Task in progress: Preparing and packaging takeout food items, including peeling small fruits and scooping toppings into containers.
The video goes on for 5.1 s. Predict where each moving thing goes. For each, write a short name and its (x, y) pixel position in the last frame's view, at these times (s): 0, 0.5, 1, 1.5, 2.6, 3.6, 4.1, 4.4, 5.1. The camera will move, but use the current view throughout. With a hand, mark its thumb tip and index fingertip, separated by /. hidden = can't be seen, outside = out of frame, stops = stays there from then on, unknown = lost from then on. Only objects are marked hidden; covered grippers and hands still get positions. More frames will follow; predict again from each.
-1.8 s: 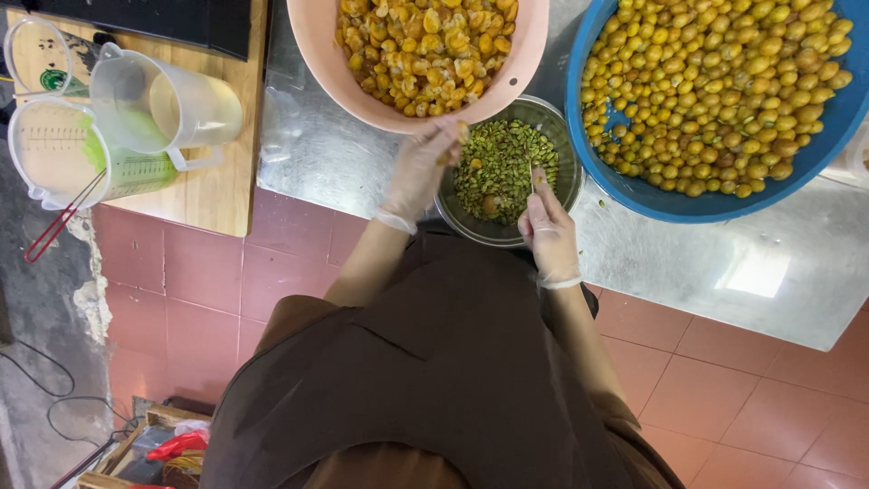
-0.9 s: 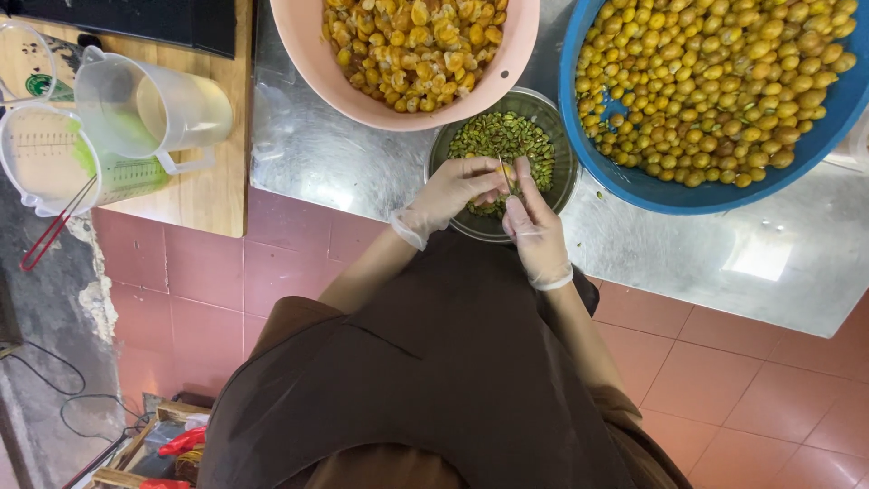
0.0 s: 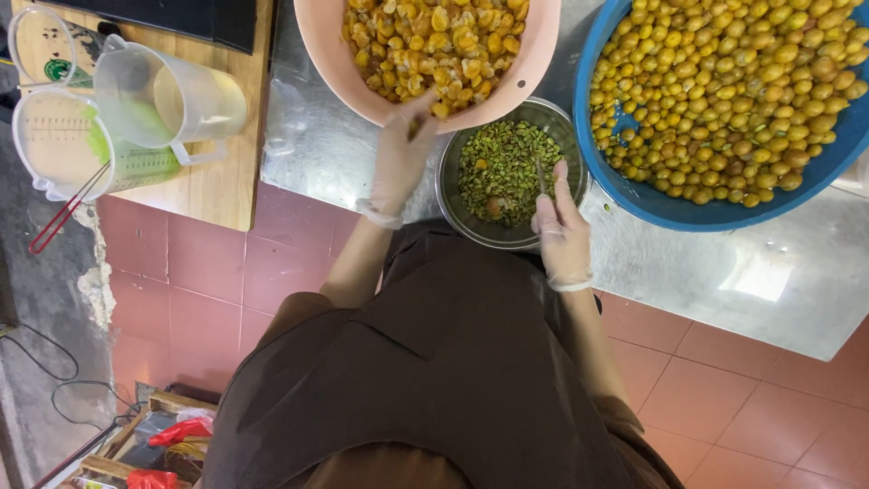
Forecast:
small knife with red handle: (542, 182) (520, 197) (531, 196) (533, 200) (523, 194) (516, 203) (547, 200) (524, 202) (529, 201)
small handful of yellow fruit pieces: hidden hidden (480, 166) (504, 183) (445, 133) (512, 191) (510, 199) (507, 192) (511, 208)
left hand: (437, 124)/(436, 98) (440, 106)/(430, 101) (481, 154)/(499, 144) (506, 175)/(517, 169) (433, 111)/(450, 97) (506, 187)/(512, 183) (503, 192)/(516, 186) (505, 197)/(515, 177) (507, 199)/(515, 200)
right hand: (546, 200)/(563, 166) (520, 209)/(541, 178) (528, 209)/(535, 179) (534, 215)/(535, 186) (525, 202)/(535, 176) (518, 220)/(528, 180) (538, 213)/(547, 179) (528, 222)/(536, 186) (526, 218)/(528, 185)

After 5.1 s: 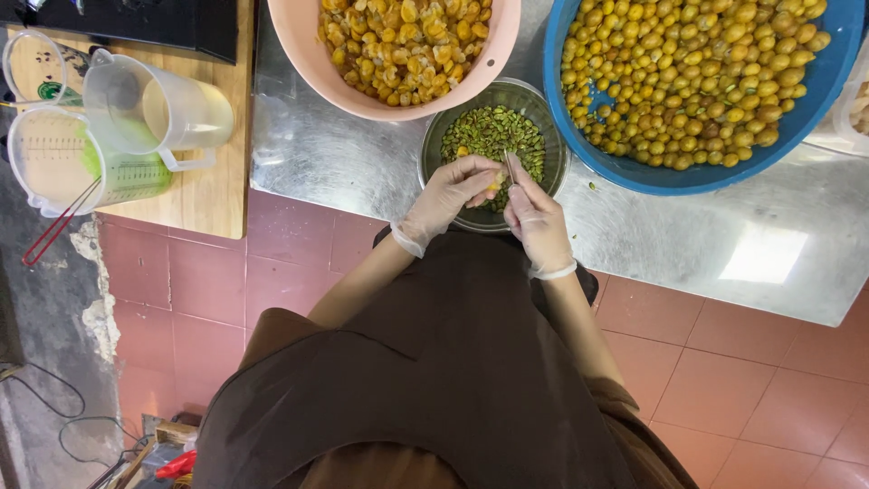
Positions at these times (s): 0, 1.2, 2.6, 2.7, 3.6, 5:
small knife with red handle: (512, 175) (509, 173) (515, 185) (512, 185) (530, 170) (527, 174)
small handful of yellow fruit pieces: (494, 183) (415, 95) (500, 175) (499, 178) (498, 177) (505, 172)
left hand: (489, 173)/(498, 176) (407, 78)/(423, 70) (488, 176)/(497, 161) (488, 176)/(502, 166) (492, 167)/(495, 166) (505, 176)/(507, 164)
right hand: (510, 191)/(510, 160) (508, 178)/(519, 154) (518, 187)/(508, 156) (518, 188)/(508, 155) (521, 177)/(529, 177) (528, 187)/(516, 156)

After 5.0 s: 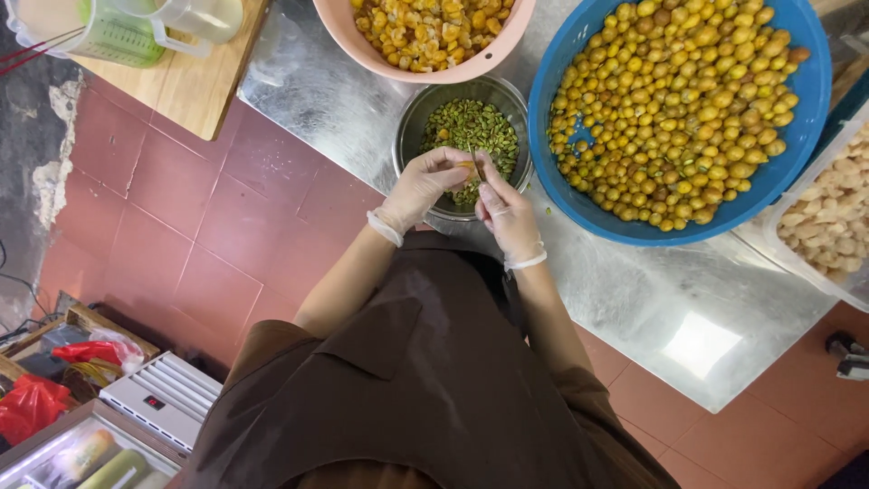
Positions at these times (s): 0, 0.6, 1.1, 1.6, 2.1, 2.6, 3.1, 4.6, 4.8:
small knife with red handle: (479, 173) (477, 175) (410, 184) hidden hidden hidden hidden hidden hidden
left hand: (464, 171)/(471, 161) (440, 77)/(433, 44) (270, 164)/(300, 152) outside outside outside outside unknown
right hand: (480, 187)/(480, 156) (472, 185)/(493, 183) (356, 159)/(370, 142) outside outside outside outside unknown

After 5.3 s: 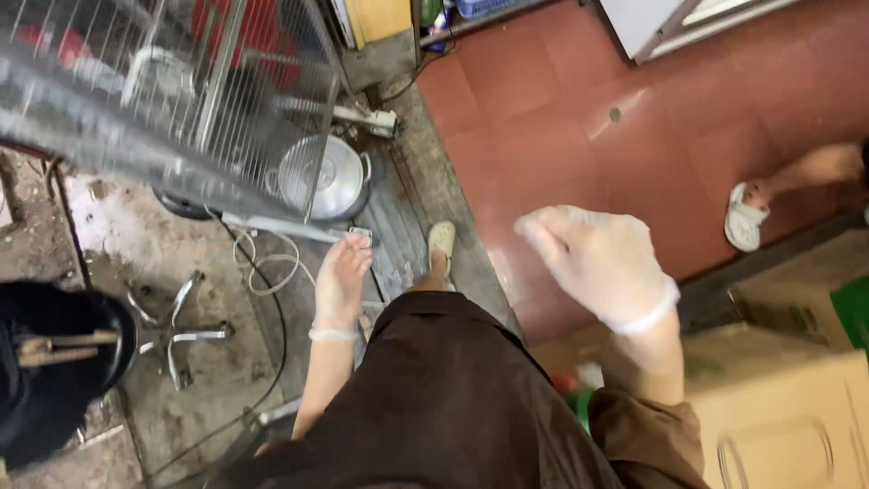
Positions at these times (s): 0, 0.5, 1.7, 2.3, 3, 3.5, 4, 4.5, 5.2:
left hand: (341, 243)/(357, 237) outside outside outside outside outside (497, 49)/(498, 69) (485, 203)/(489, 220) outside
right hand: (530, 228)/(532, 228) outside outside outside outside outside outside (355, 90)/(348, 89) outside

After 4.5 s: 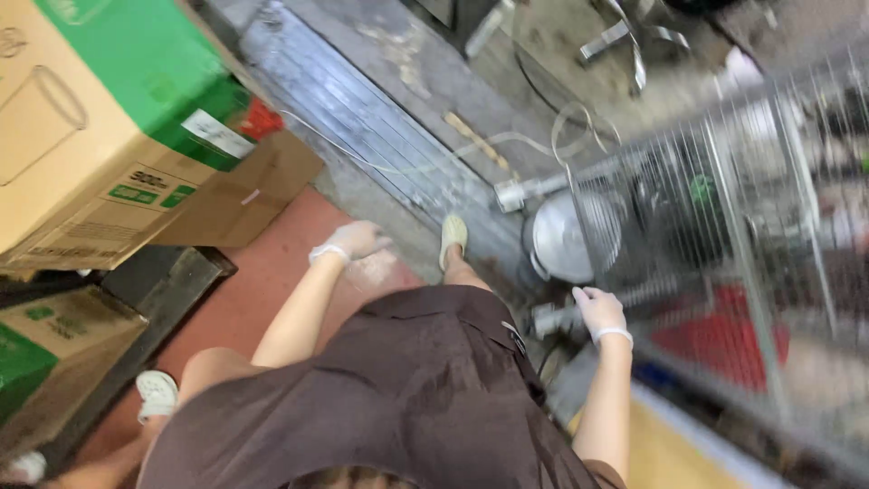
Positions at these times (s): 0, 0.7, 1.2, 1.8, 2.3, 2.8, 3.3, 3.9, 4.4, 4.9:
left hand: (390, 243)/(380, 236) outside outside outside outside outside outside outside outside outside
right hand: (575, 288)/(583, 290) outside outside outside outside outside outside outside outside outside

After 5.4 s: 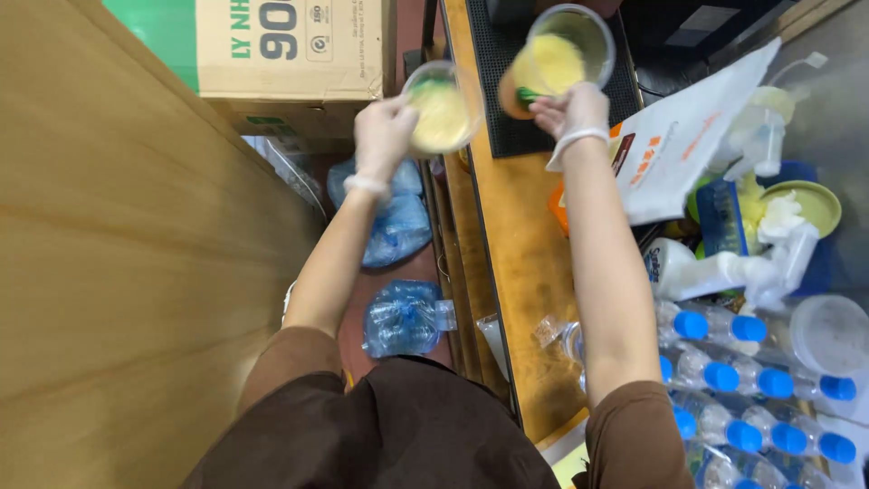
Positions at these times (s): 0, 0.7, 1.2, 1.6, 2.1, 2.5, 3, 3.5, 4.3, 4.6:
plastic cup of pale frothy drink: (439, 110) outside outside outside outside outside outside outside outside outside
plastic cup of orange drink with yellow foam: (554, 65) outside outside outside outside outside outside outside stops
left hand: (408, 108)/(409, 97) outside outside outside outside outside outside outside outside outside
right hand: (567, 97)/(559, 92) outside outside outside outside outside outside outside outside outside

